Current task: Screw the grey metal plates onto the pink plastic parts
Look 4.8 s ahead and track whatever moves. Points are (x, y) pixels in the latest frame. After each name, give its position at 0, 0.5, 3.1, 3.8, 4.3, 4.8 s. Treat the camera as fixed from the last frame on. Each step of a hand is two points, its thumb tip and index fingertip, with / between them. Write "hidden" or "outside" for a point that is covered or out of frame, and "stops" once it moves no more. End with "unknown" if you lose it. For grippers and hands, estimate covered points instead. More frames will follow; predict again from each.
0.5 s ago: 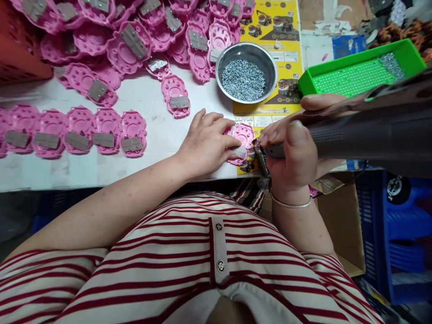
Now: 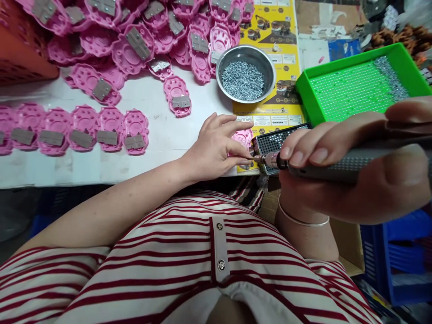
grey electric screwdriver: (358, 164) (362, 156) (345, 121) (375, 124) (373, 122) (350, 159)
left hand: (248, 160)/(250, 156) (242, 154)/(242, 146) (239, 148)/(242, 147) (239, 151)/(243, 148) (240, 152)/(243, 148) (239, 162)/(243, 146)
right hand: (350, 146)/(367, 74) (301, 149)/(340, 87) (286, 127)/(291, 99) (332, 112)/(343, 91) (342, 110)/(355, 92) (311, 156)/(313, 135)

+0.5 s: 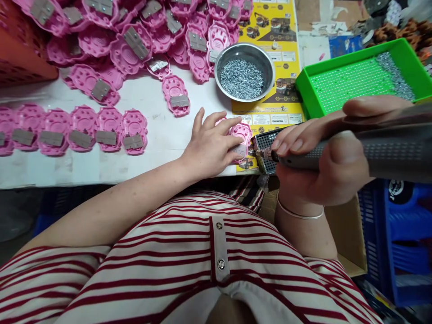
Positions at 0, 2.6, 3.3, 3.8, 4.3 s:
grey electric screwdriver: (361, 153) (344, 117) (376, 121) (374, 119) (349, 156)
right hand: (298, 146)/(338, 83) (283, 125)/(289, 96) (331, 109)/(343, 87) (342, 107)/(355, 88) (308, 154)/(311, 132)

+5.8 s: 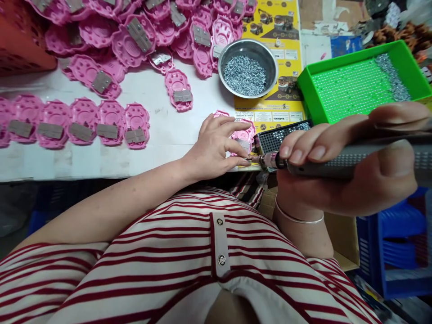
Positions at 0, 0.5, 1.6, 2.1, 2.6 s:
grey electric screwdriver: (358, 160) (352, 154) hidden hidden (341, 120)
left hand: (248, 163)/(248, 158) (246, 159)/(246, 142) (241, 155)/(246, 142) stops
right hand: (387, 140)/(389, 115) (320, 127)/(327, 102) unknown

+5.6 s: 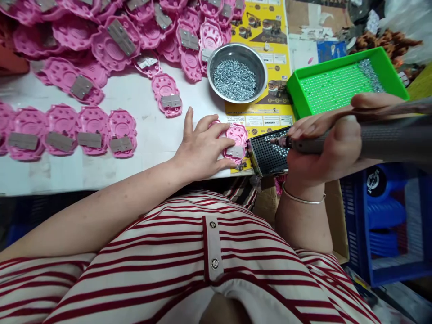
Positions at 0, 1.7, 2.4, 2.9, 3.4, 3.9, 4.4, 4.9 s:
grey electric screwdriver: (368, 140) hidden hidden (334, 153) (361, 149) (374, 125) (359, 147) (319, 167)
left hand: (236, 162)/(235, 147) (235, 160)/(235, 142) (235, 160)/(235, 143) (210, 155)/(213, 139) (216, 151)/(216, 146) (213, 148)/(219, 140) (229, 150)/(234, 135) (235, 167)/(231, 163)

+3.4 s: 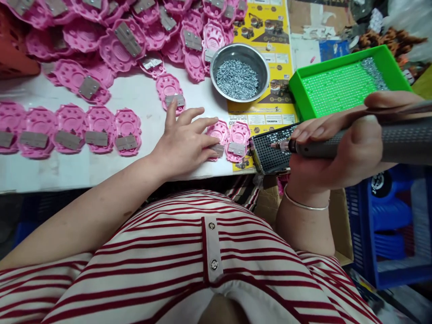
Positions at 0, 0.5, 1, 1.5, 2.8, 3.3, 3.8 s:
grey electric screwdriver: (365, 144) (378, 121) (363, 142) (324, 158) (302, 124) (293, 104) (309, 105)
left hand: (219, 149)/(219, 145) (216, 147)/(222, 139) (232, 149)/(237, 134) (238, 166)/(234, 162) (216, 144)/(219, 140) (219, 144)/(220, 140) (220, 144)/(220, 140)
right hand: (364, 114)/(372, 102) (346, 100)/(356, 84) (392, 81)/(365, 73) unknown

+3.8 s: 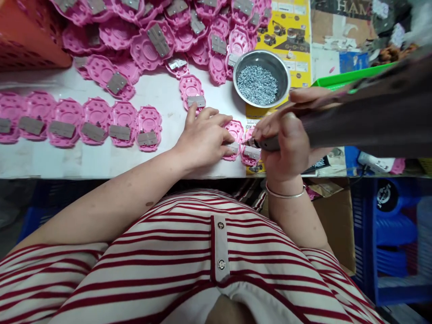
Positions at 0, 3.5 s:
grey electric screwdriver: (344, 121) (374, 156)
left hand: (234, 147)/(234, 144) (233, 158)/(234, 144)
right hand: (282, 119)/(289, 87) (345, 124)/(364, 101)

